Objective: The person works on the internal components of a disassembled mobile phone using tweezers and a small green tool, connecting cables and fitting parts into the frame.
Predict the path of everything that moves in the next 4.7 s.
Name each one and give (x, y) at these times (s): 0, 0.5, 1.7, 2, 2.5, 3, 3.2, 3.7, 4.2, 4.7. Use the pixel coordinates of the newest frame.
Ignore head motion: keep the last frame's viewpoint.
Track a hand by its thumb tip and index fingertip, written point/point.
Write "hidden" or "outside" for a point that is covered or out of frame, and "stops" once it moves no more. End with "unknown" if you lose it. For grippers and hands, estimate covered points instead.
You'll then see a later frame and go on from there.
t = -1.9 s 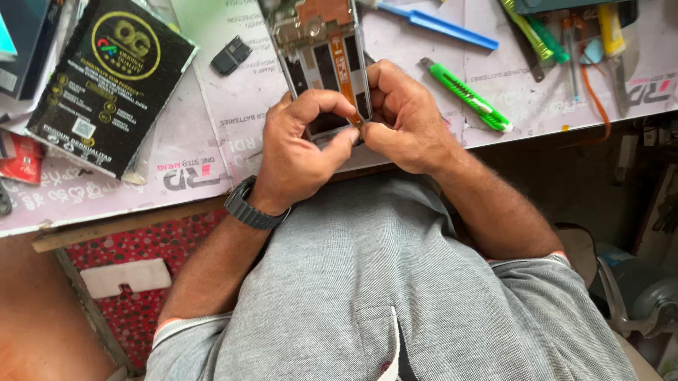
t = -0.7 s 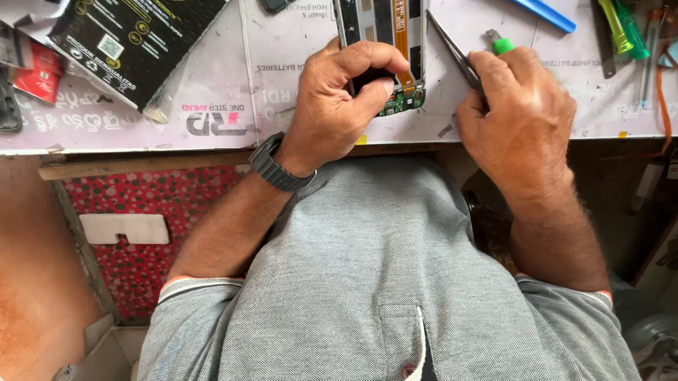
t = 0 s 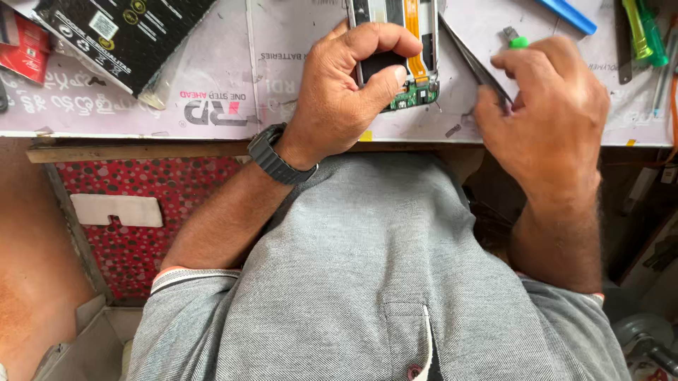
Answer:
disassembled mobile phone: (392, 16) (391, 10) (392, 10) (390, 13) (392, 19) (385, 9) (396, 18) outside (396, 32) (393, 27)
metal tweezers: (482, 70) (482, 70) (482, 70) (482, 70) (482, 72) (478, 68) (485, 73) (580, 69) (536, 104) (527, 96)
left hand: (398, 73)/(411, 50) (398, 74)/(412, 48) (398, 77)/(414, 54) (400, 74)/(412, 70) (399, 73)/(411, 61) (416, 94)/(414, 78) (416, 102)/(417, 82) (412, 77)/(418, 50) (417, 98)/(418, 72) (414, 95)/(414, 69)
right hand: (487, 89)/(501, 66) (489, 93)/(501, 59) (467, 91)/(485, 85) (506, 101)/(509, 68) (518, 105)/(515, 95) (482, 95)/(492, 70) (494, 101)/(505, 84) (514, 113)/(520, 93) (502, 109)/(511, 101) (493, 107)/(505, 91)

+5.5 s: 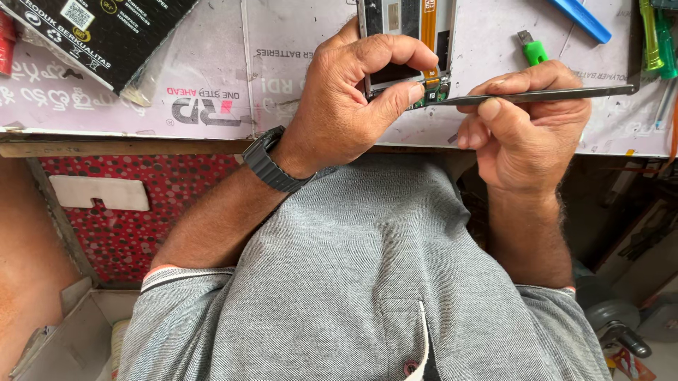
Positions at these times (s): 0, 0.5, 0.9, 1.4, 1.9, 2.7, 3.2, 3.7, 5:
left hand: (423, 91)/(426, 65) (407, 89)/(425, 66) (408, 87)/(423, 67) (405, 87)/(423, 64) (406, 90)/(423, 69) (402, 87)/(422, 69) (400, 87)/(420, 73) (403, 86)/(420, 76) (397, 91)/(416, 80)
right hand: (490, 100)/(505, 97) (491, 97)/(501, 98) (492, 89)/(503, 91) (493, 90)/(503, 91) (494, 90)/(503, 90) (492, 102)/(502, 99) (488, 101)/(498, 100) (485, 98)/(496, 100) (485, 107)/(493, 108)

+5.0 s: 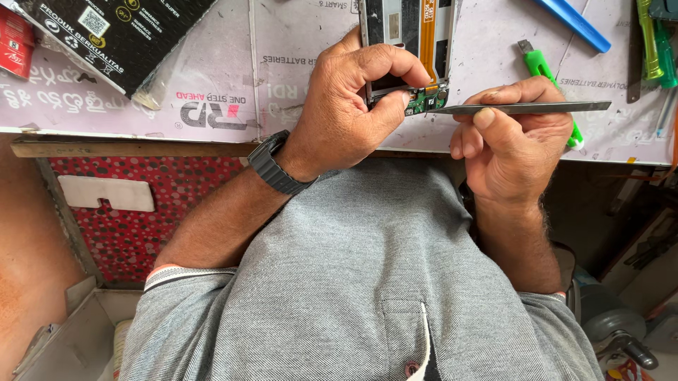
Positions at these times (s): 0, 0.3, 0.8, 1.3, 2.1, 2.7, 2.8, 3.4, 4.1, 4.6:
metal tweezers: (519, 108) (516, 107) (512, 104) (511, 105) (513, 103) (512, 107) (512, 107) (512, 107) (507, 109) (551, 131)
left hand: (400, 95)/(418, 84) (400, 95)/(418, 84) (405, 101)/(420, 85) (406, 101)/(418, 86) (410, 99)/(422, 83) (411, 99)/(421, 81) (411, 99)/(421, 81) (412, 104)/(419, 84) (406, 99)/(413, 85) (405, 96)/(407, 85)
right hand: (487, 111)/(495, 112) (483, 109)/(494, 109) (478, 105)/(490, 107) (478, 105)/(491, 105) (476, 104)/(490, 104) (475, 106)/(488, 107) (476, 106)/(488, 107) (475, 105)/(488, 107) (470, 107)/(482, 108) (495, 131)/(502, 113)

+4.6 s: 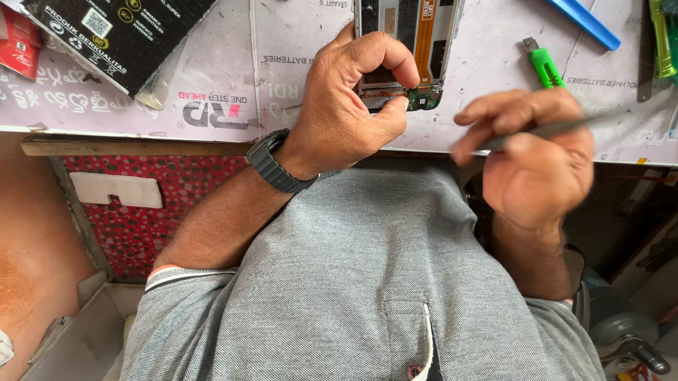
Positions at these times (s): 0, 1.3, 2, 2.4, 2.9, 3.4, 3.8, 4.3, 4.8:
disassembled mobile phone: (406, 18) (417, 23) (412, 22) (425, 11) outside outside outside outside outside
metal tweezers: (551, 129) (493, 61) (492, 49) (496, 31) (503, 9) outside outside outside outside
left hand: (403, 97)/(404, 86) (407, 104)/(409, 94) (404, 98)/(410, 87) (407, 90)/(436, 36) (411, 72)/outside (418, 64)/outside (422, 57)/outside (419, 48)/outside (417, 47)/outside
right hand: (495, 130)/(501, 112) (421, 96)/(439, 77) (425, 92)/(443, 72) (433, 91)/(448, 69) (432, 74)/(453, 57) (435, 67)/(439, 32) (444, 66)/outside (445, 60)/outside (443, 54)/outside

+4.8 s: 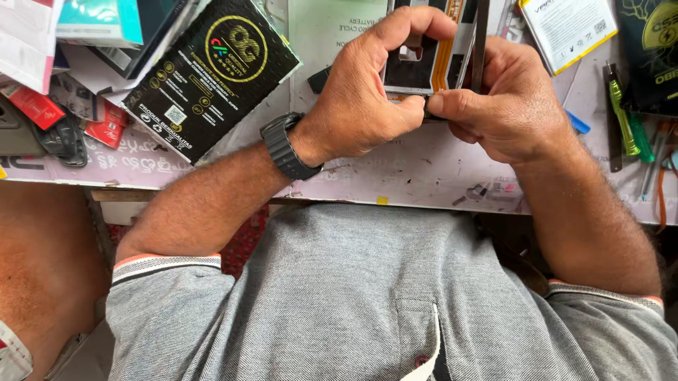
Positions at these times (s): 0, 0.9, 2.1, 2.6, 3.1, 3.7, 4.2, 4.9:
disassembled mobile phone: (431, 21) (435, 34) (413, 70) (413, 70) (413, 70) (401, 79) stops
metal tweezers: (480, 37) (585, 115) (637, 60) hidden hidden (494, 181) (478, 179) (464, 179)
left hand: (418, 99)/(445, 40) (414, 111)/(444, 62) (388, 108)/(403, 44) (325, 67)/(351, 46) (385, 115)/(401, 79) (395, 134)/(409, 86) (401, 128)/(407, 90) (404, 122)/(417, 86)
right hand: (439, 104)/(433, 64) (597, 117)/(538, 120) (550, 111)/(568, 94) (558, 110)/(568, 97) (557, 120)/(556, 110) (462, 170)/(472, 163) (461, 170)/(467, 169) (446, 171)/(457, 170)

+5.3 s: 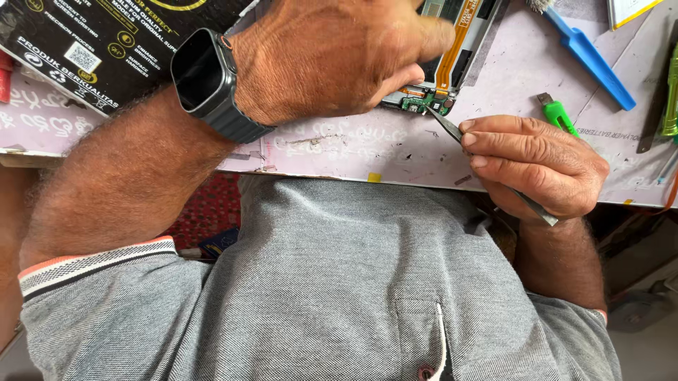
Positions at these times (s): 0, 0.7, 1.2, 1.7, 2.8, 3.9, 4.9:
disassembled mobile phone: (449, 23) (449, 17) (454, 15) (453, 19) (451, 21) (462, 14) (448, 15)
metal tweezers: (492, 165) (477, 155) (476, 154) (476, 154) (487, 158) (471, 148) (461, 138)
left hand: (425, 82)/(434, 47) (421, 70)/(422, 62) (420, 81)/(412, 70) (421, 91)/(409, 78) (425, 98)/(406, 80) (402, 94)/(391, 92) (388, 105)/(405, 102)
right hand: (469, 151)/(482, 153) (455, 146)/(472, 150) (456, 141)/(471, 149) (456, 145)/(471, 153) (465, 145)/(481, 149) (455, 143)/(471, 155) (450, 149)/(467, 161)

